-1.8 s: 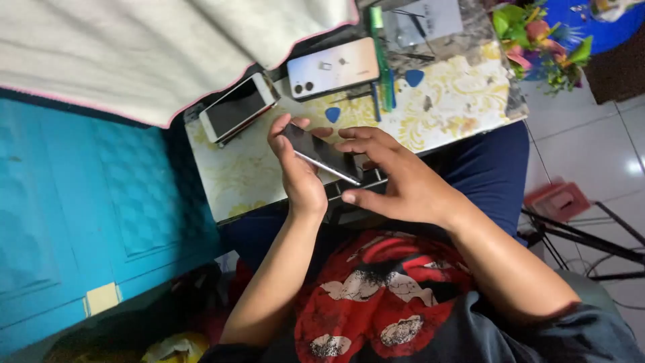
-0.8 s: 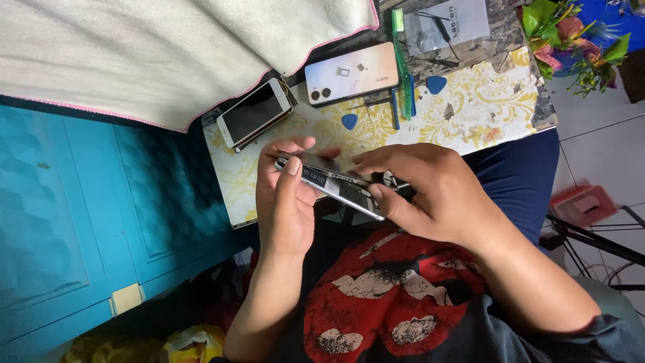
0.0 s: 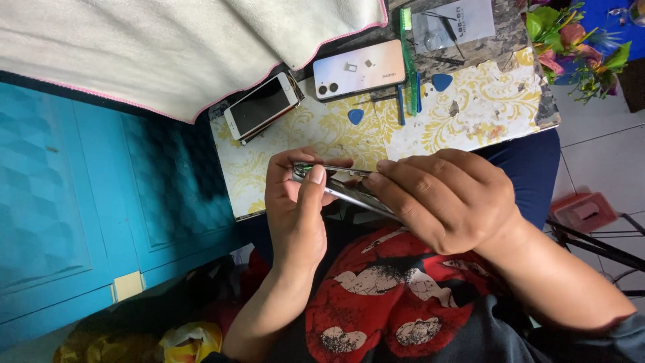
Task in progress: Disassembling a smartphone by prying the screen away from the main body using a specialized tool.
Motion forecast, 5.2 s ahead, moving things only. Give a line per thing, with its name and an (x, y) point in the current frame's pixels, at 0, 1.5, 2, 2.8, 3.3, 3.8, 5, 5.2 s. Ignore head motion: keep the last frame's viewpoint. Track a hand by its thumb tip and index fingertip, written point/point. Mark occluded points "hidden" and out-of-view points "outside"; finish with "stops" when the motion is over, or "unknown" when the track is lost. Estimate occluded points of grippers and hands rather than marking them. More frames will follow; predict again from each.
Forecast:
black-screen smartphone with silver body: (345, 186) (342, 206) (339, 208) (334, 215) (312, 232) (311, 227) (301, 209) (300, 198)
left hand: (321, 168)/(311, 160) (304, 220)/(289, 200) (307, 224)/(287, 202) (286, 247)/(282, 210) (238, 275)/(222, 216) (232, 277)/(212, 207) (249, 249)/(257, 186) (248, 234)/(256, 177)
right hand: (381, 194)/(373, 177) (377, 213)/(369, 198) (371, 212)/(370, 201) (373, 239)/(368, 220) (361, 282)/(344, 262) (358, 284)/(348, 259) (346, 272)/(332, 237) (336, 248)/(326, 212)

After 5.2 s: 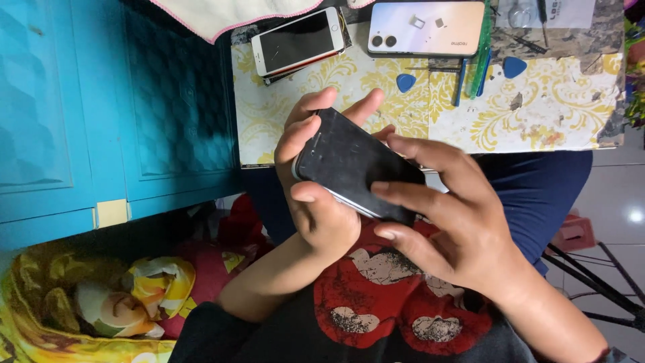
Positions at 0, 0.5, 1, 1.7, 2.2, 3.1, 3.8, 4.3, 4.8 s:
black-screen smartphone with silver body: (360, 167) (353, 177) (359, 187) (356, 135) (362, 138) (346, 135) (353, 145) stops
left hand: (297, 198)/(319, 130) (325, 230)/(317, 149) (341, 258)/(303, 150) (319, 150)/(330, 105) (327, 168)/(337, 114) (283, 168)/(329, 102) (290, 158)/(342, 103) (290, 157)/(343, 104) (287, 163)/(340, 102)
right hand: (381, 232)/(378, 189) (377, 231)/(370, 193) (379, 240)/(375, 203) (354, 177)/(349, 138) (361, 178)/(358, 148) (349, 182)/(341, 136) (359, 189)/(345, 144) (361, 191)/(348, 146) (355, 198)/(344, 144)

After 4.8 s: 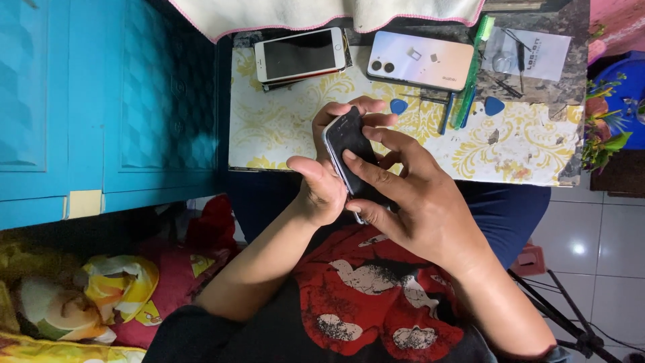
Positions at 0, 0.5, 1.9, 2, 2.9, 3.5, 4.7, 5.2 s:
black-screen smartphone with silver body: (356, 159) (351, 149) (343, 156) (342, 155) (334, 152) (335, 150) (377, 164) (377, 169)
left hand: (292, 169)/(349, 117) (286, 152)/(342, 110) (293, 140)/(323, 103) (293, 139)/(323, 105) (256, 165)/(308, 114) (286, 154)/(321, 111) (366, 166)/(365, 142) (365, 163)/(364, 152)
right hand: (352, 209)/(347, 157) (351, 198)/(345, 150) (363, 207)/(373, 151) (362, 210)/(371, 159) (349, 215)/(348, 174) (347, 208)/(334, 177) (382, 175)/(383, 155) (386, 180)/(390, 163)

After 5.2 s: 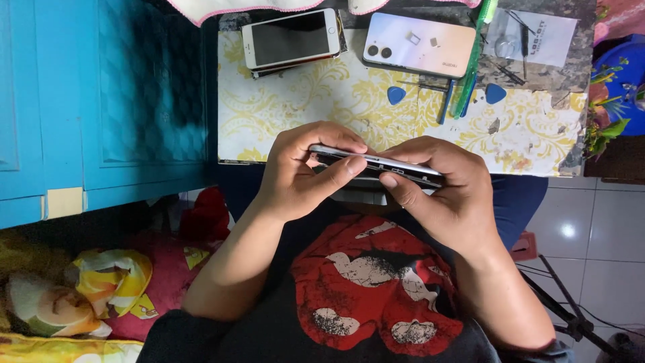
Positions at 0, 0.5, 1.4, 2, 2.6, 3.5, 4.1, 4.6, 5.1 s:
black-screen smartphone with silver body: (375, 166) (376, 174) (351, 154) (359, 165) (347, 162) (348, 166) (343, 151) (346, 163) (351, 155)
left hand: (362, 160)/(361, 148) (359, 218)/(349, 115) (333, 166)/(325, 95) (347, 182)/(342, 104) (330, 184)/(326, 107) (329, 190)/(326, 110) (322, 162)/(315, 103) (332, 189)/(316, 119) (332, 176)/(320, 108)
right hand: (384, 178)/(388, 160) (401, 159)/(396, 152) (368, 199)/(356, 165) (373, 215)/(370, 180) (361, 222)/(355, 169) (362, 226)/(354, 175) (362, 197)/(360, 179) (366, 217)/(372, 171) (374, 212)/(372, 175)

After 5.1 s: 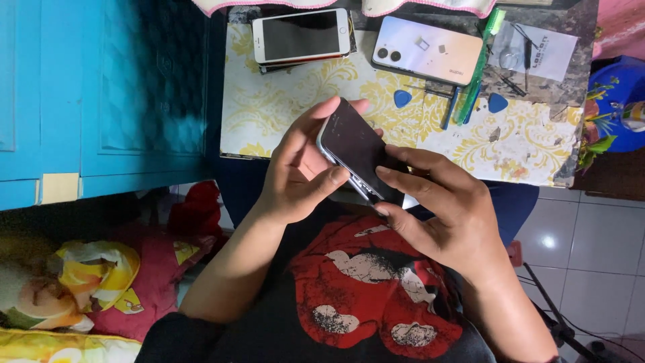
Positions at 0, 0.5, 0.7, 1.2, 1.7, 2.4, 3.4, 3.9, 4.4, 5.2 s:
black-screen smartphone with silver body: (363, 153) (372, 161) (376, 165) (363, 182) (372, 188) (365, 170) (380, 131) (382, 134) (371, 207) (384, 205)
left hand: (343, 173)/(336, 104) (336, 169)/(330, 108) (339, 173)/(344, 117) (339, 140)/(390, 154) (352, 140)/(405, 164) (339, 153)/(365, 125) (345, 166)/(350, 116) (342, 169)/(354, 122) (346, 160)/(408, 192) (362, 185)/(404, 161)
right hand: (381, 211)/(382, 174) (414, 196)/(414, 169) (443, 193)/(446, 156) (464, 121)/(464, 108) (469, 109)/(471, 94) (448, 125)/(443, 126) (401, 141)/(395, 139) (401, 157)/(395, 154) (448, 150)/(483, 130) (452, 178)/(446, 170)

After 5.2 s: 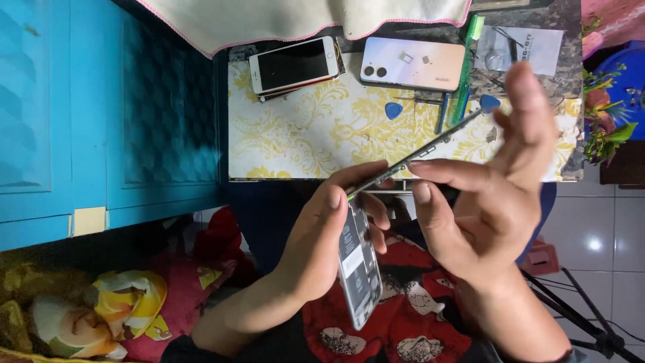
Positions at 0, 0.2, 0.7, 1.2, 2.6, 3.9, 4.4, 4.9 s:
black-screen smartphone with silver body: (365, 212) (380, 188) (390, 161) (389, 160) (356, 221) (363, 128) (362, 131) (371, 133)
left hand: (339, 194)/(384, 169) (342, 205)/(372, 163) (348, 214)/(356, 158) (345, 215)/(356, 159) (355, 184)/(387, 174) (334, 160)/(336, 118) (337, 167)/(336, 126) (343, 175)/(340, 130)
right hand: (423, 180)/(417, 173) (401, 184)/(415, 175) (419, 183)/(403, 177) (420, 178)/(413, 177) (427, 171)/(420, 153) (390, 141)/(380, 126) (389, 144)/(378, 142) (396, 150)/(381, 148)

